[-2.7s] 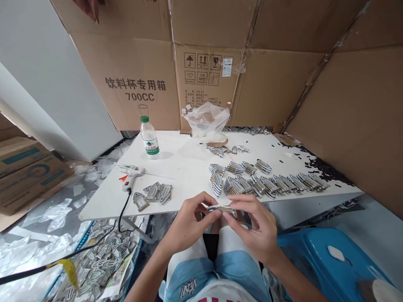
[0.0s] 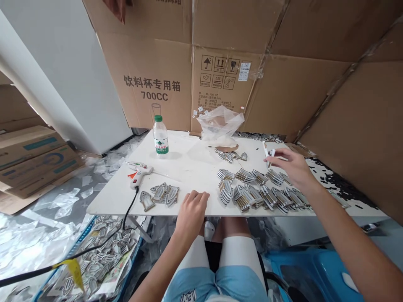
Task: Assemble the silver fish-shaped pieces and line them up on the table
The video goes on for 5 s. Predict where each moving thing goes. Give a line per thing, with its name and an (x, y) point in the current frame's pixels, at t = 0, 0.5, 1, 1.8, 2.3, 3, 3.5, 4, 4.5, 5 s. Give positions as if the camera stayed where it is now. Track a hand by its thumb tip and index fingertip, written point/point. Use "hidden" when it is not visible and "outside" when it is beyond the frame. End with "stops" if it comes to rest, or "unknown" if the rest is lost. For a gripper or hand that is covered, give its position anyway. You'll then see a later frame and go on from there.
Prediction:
silver fish-shaped piece: (266, 152) (224, 220) (220, 224) (225, 219) (226, 226) (224, 221) (227, 219) (224, 218) (225, 219) (311, 174)
silver fish-shaped piece: (273, 154) (235, 227) (229, 232) (237, 235) (237, 239) (237, 240) (239, 241) (239, 242) (241, 250) (318, 190)
left hand: (205, 200)/(210, 199) (200, 200)/(209, 197) (200, 193)/(205, 190) (217, 211)/(226, 213) (220, 215)/(230, 217) (214, 200)/(221, 201) unknown
right hand: (266, 158)/(268, 154) (231, 239)/(231, 227) (226, 240)/(224, 228) (235, 236)/(231, 227) (234, 238)/(230, 229) (234, 241)/(232, 230) (235, 241)/(235, 230) (234, 242)/(232, 230) (233, 240)/(228, 232) (298, 185)/(299, 181)

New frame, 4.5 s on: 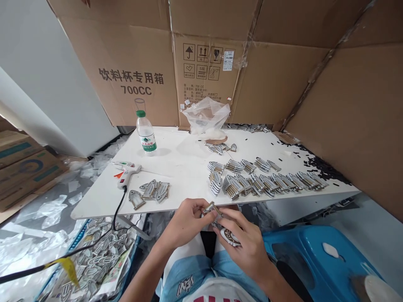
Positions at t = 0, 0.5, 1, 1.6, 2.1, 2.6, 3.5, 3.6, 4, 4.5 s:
silver fish-shaped piece: (209, 210) (282, 157) (276, 162) stops
silver fish-shaped piece: (229, 237) (296, 173) (285, 161) (287, 153) (250, 209) (234, 224) (233, 222) (230, 223) (227, 217) (224, 211)
left hand: (221, 213)/(216, 220) (213, 198)/(215, 210) (211, 199)/(216, 214) (202, 195)/(217, 209) (222, 212)/(225, 209) (235, 214)/(229, 214) (228, 216)/(228, 217) (228, 220)/(228, 207) (229, 219)/(232, 218) (235, 215)/(220, 216)
right hand: (221, 228)/(216, 221) (279, 171)/(280, 166) (273, 164)/(279, 165) (276, 154)/(278, 153) (254, 199)/(244, 192) (238, 207)/(225, 207) (237, 206)/(226, 212) (235, 209)/(225, 217) (245, 205)/(239, 209) (223, 226)/(223, 212)

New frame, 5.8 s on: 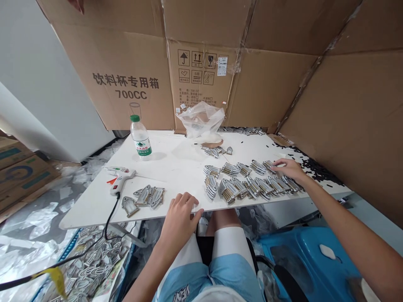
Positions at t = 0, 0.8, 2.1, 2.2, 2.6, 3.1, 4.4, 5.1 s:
silver fish-shaped piece: (229, 150) (229, 150) (226, 150) (226, 150) hidden hidden (231, 207) (228, 207)
brown cardboard scrap: (213, 144) (210, 145) (230, 143) (229, 143) (230, 143) (237, 146) stops
left hand: (199, 209)/(199, 208) (197, 214)/(199, 208) (185, 199)/(191, 201) (185, 199)/(191, 200) (183, 198)/(189, 200) (183, 193)/(187, 194) (219, 210)/(215, 215) (225, 213)/(221, 220)
right hand: (270, 168)/(273, 166) (224, 148)/(220, 145) (227, 153)/(230, 152) (226, 155)/(230, 154) (225, 156)/(229, 152) unknown

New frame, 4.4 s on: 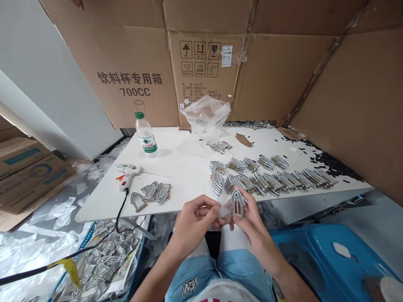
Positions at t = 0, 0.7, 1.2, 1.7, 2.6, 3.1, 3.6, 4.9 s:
silver fish-shaped piece: (237, 204) (236, 204) (241, 201) (237, 206) (236, 206) (237, 208) (268, 159) (241, 155)
left hand: (225, 206)/(221, 211) (231, 208)/(227, 216) (228, 207)/(222, 213) (211, 197)/(208, 202) (211, 196)/(208, 202) (212, 197)/(208, 202) (210, 196)/(207, 202) (196, 189)/(198, 196)
right hand: (235, 211)/(236, 189) (234, 208)/(234, 194) (237, 204)/(233, 200) (239, 204)/(236, 192) (236, 208)/(234, 192) (241, 206)/(236, 193) (266, 160)/(265, 153) (230, 142)/(234, 142)

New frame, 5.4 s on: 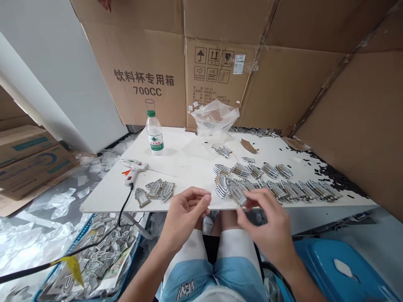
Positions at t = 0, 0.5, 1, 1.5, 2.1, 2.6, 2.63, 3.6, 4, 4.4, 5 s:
silver fish-shaped piece: (237, 193) (227, 202) (224, 201) (222, 202) (223, 202) (221, 202) (221, 202) (219, 219) (221, 219) (218, 217) (252, 153)
left hand: (214, 195)/(212, 197) (220, 220)/(233, 210) (224, 220)/(232, 212) (227, 222)/(232, 216) (226, 221)/(230, 214) (226, 220)/(232, 216) (226, 220)/(233, 217) (217, 194)/(213, 208) (219, 195)/(211, 213) (219, 198)/(211, 213) (213, 193)/(208, 211)
right hand: (240, 206)/(240, 194) (230, 221)/(230, 203) (227, 219)/(230, 207) (228, 220)/(230, 209) (228, 219)/(230, 209) (225, 221)/(229, 210) (224, 221)/(229, 210) (228, 230)/(225, 219) (229, 232)/(228, 222) (224, 227)/(220, 218) (255, 156)/(257, 157)

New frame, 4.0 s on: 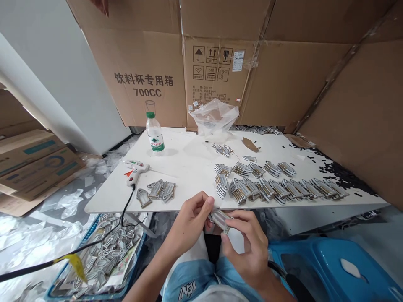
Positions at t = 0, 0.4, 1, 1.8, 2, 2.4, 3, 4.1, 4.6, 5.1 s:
silver fish-shaped piece: (220, 220) (217, 218) (254, 152) hidden hidden hidden (252, 156) stops
silver fish-shaped piece: hidden hidden hidden (226, 150) (224, 150) (235, 161) (230, 208) (226, 210) (223, 214) (218, 212)
left hand: (217, 196)/(210, 213) (217, 199)/(210, 214) (211, 194)/(206, 212) (209, 197)/(206, 207) (206, 196)/(204, 204) (201, 190)/(199, 194) (224, 205)/(220, 203) (224, 207)/(223, 209) (223, 206)/(216, 203) (223, 213)/(217, 208)
right hand: (228, 233)/(226, 223) (223, 228)/(218, 219) (255, 155)/(258, 155) (224, 155)/(228, 152) (222, 154)/(226, 152) (230, 167)/(235, 159) (230, 212)/(230, 203) (227, 217)/(228, 207) (222, 222)/(224, 210) (223, 223)/(219, 220)

